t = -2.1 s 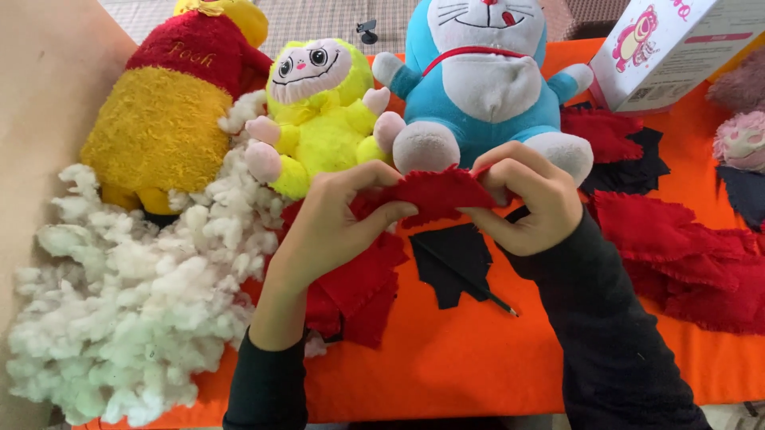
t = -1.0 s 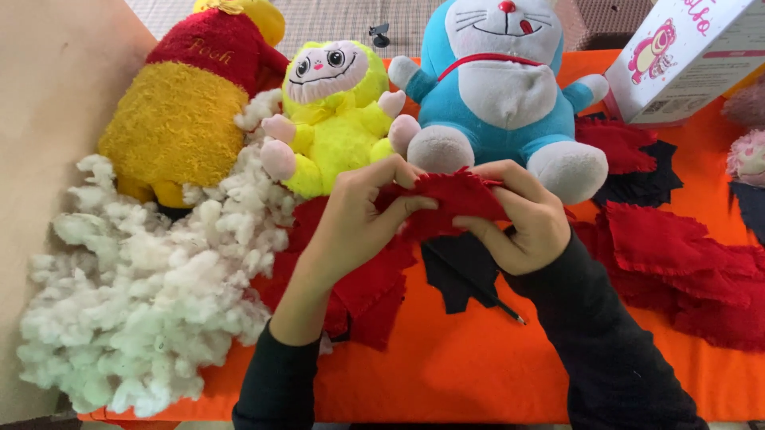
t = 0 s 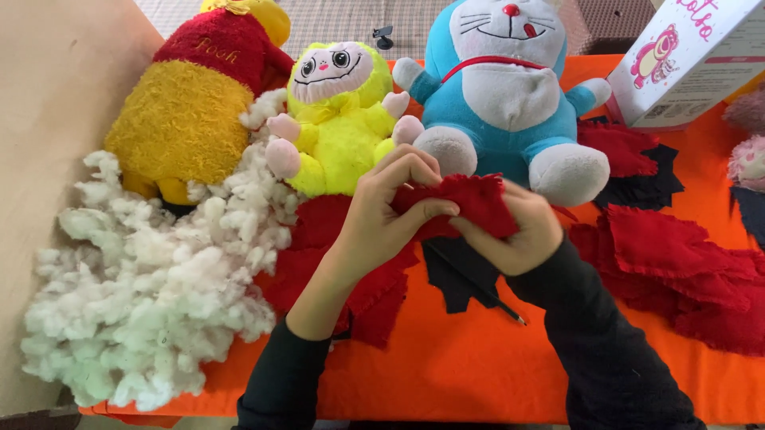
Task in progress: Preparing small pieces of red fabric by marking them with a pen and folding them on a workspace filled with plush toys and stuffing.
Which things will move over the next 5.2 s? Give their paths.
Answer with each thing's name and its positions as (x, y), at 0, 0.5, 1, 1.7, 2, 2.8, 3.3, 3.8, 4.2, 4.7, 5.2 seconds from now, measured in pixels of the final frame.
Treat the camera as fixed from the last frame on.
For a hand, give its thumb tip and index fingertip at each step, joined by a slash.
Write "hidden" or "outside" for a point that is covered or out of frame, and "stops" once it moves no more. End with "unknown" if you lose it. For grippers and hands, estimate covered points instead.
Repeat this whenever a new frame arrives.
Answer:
red stitched fabric piece: (466, 202) (474, 209) (476, 210) (483, 205) (481, 205) (464, 192) (477, 198) (480, 229) (470, 205) (470, 207) (469, 221)
left hand: (460, 206)/(441, 191) (470, 202)/(462, 196) (458, 210)/(441, 191) (460, 203)/(446, 192) (461, 203)/(445, 188) (449, 197)/(438, 179) (467, 213)/(456, 190) (478, 209)/(485, 191) (474, 216)/(468, 186) (468, 225)/(468, 202) (470, 233)/(467, 203)
right hand: (449, 229)/(459, 212) (439, 246)/(456, 210) (459, 252)/(467, 211) (447, 241)/(457, 198) (456, 236)/(465, 209) (480, 219)/(495, 190) (474, 215)/(498, 186) (472, 216)/(497, 205) (489, 210)/(504, 203) (475, 247)/(499, 210) (477, 251)/(501, 219)

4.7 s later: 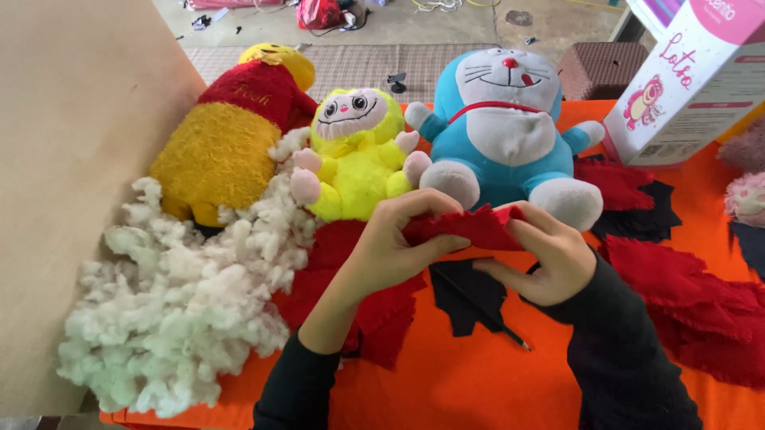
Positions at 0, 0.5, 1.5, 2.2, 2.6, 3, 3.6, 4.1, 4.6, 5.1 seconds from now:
red stitched fabric piece: (470, 228) (469, 241) (480, 223) (482, 201) (484, 182) (433, 169) (371, 155) (398, 153) (401, 159) (367, 150)
dark green pencil: (480, 307) (480, 307) (480, 307) (480, 307) (480, 307) (480, 307) (510, 264) (541, 220) (478, 246) (495, 221)
left hand: (468, 243)/(467, 222) (469, 249)/(467, 224) (475, 254)/(468, 213) (456, 218)/(452, 208) (456, 212)/(450, 196) (396, 168)/(411, 169) (352, 162)/(369, 148) (380, 168)/(401, 155) (400, 180)/(398, 168) (340, 162)/(351, 159)
right hand: (476, 265)/(496, 233) (478, 270)/(499, 241) (487, 262)/(500, 233) (481, 254)/(489, 246) (506, 228)/(516, 202) (496, 227)/(490, 211) (457, 282)/(445, 242) (536, 235)/(569, 221) (462, 244)/(474, 246) (507, 232)/(509, 226)

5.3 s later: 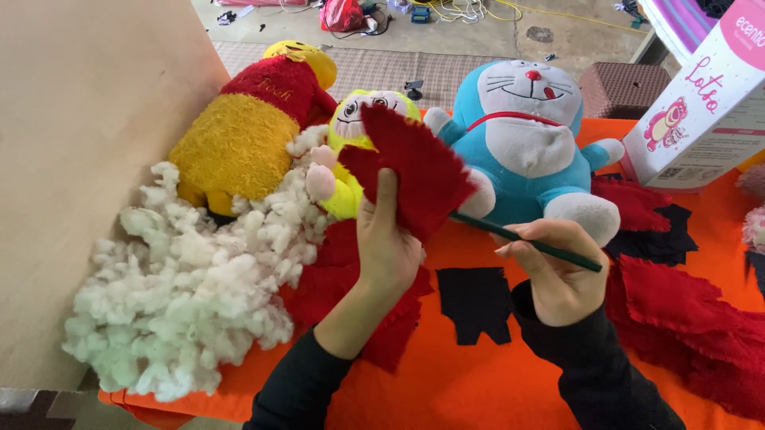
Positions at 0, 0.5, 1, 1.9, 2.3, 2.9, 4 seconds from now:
red stitched fabric piece: (410, 168) (417, 170) (456, 191) (442, 199) (456, 183) (472, 187) (478, 203)
dark green pencil: (518, 238) (515, 246) (518, 246) (503, 233) (532, 213) (548, 233) (575, 229)
left hand: (381, 166)/(395, 169) (396, 178)/(408, 175) (405, 179)/(426, 178) (395, 196)/(423, 197) (402, 183)/(428, 180) (426, 198)/(430, 216) (439, 200)/(451, 203)
right hand: (522, 242)/(527, 235) (503, 246)/(508, 240) (499, 249)/(507, 231) (516, 239)/(500, 223) (552, 211)/(529, 200) (560, 231)/(538, 215) (593, 230)/(566, 214)

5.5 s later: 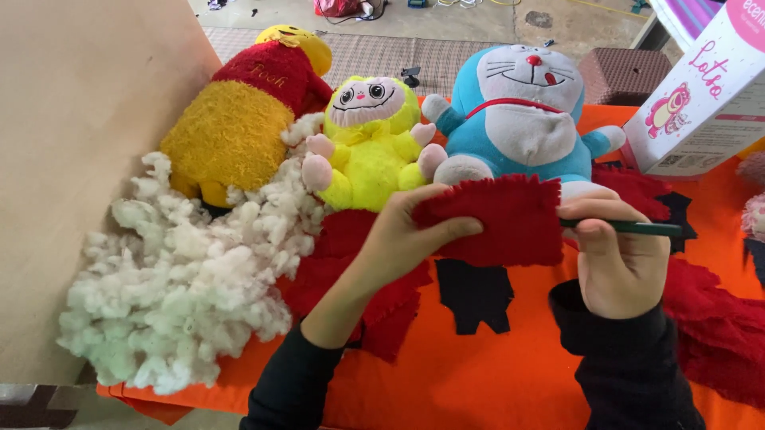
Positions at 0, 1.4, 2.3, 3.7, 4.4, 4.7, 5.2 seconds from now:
dark green pencil: (592, 226) (592, 223) (636, 217) (619, 215) (636, 214) (607, 206) (590, 225)
right hand: (592, 225)/(574, 213) (594, 222)/(592, 214) (652, 212)/(645, 205) (617, 209)/(608, 206) (626, 211)/(619, 207) (610, 204)/(599, 196) (573, 228)/(574, 217)

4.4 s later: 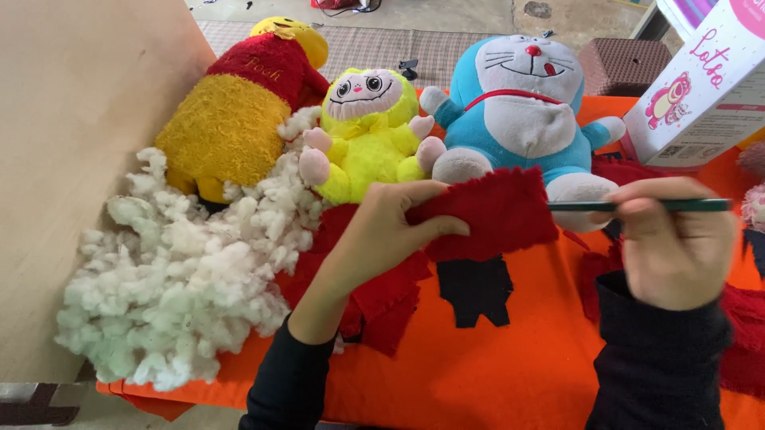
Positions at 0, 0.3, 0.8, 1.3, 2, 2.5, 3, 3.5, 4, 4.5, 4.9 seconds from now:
red stitched fabric piece: (488, 215) (485, 213) (488, 218) (494, 221) (490, 218) (490, 207) (495, 222) (491, 216) (487, 214) (478, 201) (478, 202)
dark green pencil: (631, 205) (602, 198) (585, 217) (606, 212) (622, 203) (627, 211) (613, 211) (607, 208) (620, 195) (621, 198) (612, 200)
left hand: (460, 233)/(462, 202) (458, 227)/(459, 198) (461, 230)/(467, 199) (465, 235)/(468, 207) (461, 229)/(464, 204) (460, 224)/(457, 211) (462, 234)/(464, 214) (461, 231)/(464, 202) (458, 229)/(460, 193) (444, 201)/(443, 169) (446, 202)/(445, 174)
right hand: (621, 202)/(614, 198) (606, 196)/(594, 188) (569, 221)/(570, 209) (601, 210)/(591, 203) (626, 202)/(615, 196) (611, 210)/(611, 203) (607, 208)/(598, 201) (610, 207)/(595, 198) (613, 202)/(680, 177) (644, 196)/(676, 186) (630, 198)/(656, 188)

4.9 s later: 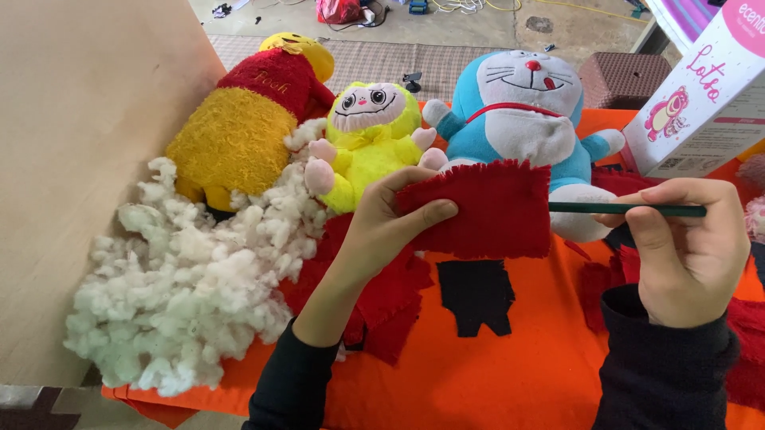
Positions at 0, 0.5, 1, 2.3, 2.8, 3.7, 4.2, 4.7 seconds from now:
dark green pencil: (614, 209) (617, 211) (616, 212) (613, 214) (601, 220) (621, 215) (607, 224) (588, 247)
right hand: (633, 208)/(659, 198) (631, 213)/(664, 201) (634, 217)/(662, 200) (635, 211)/(642, 204) (604, 226)/(615, 215) (644, 219)/(652, 208) (618, 227)/(626, 215) (579, 254)/(606, 242)

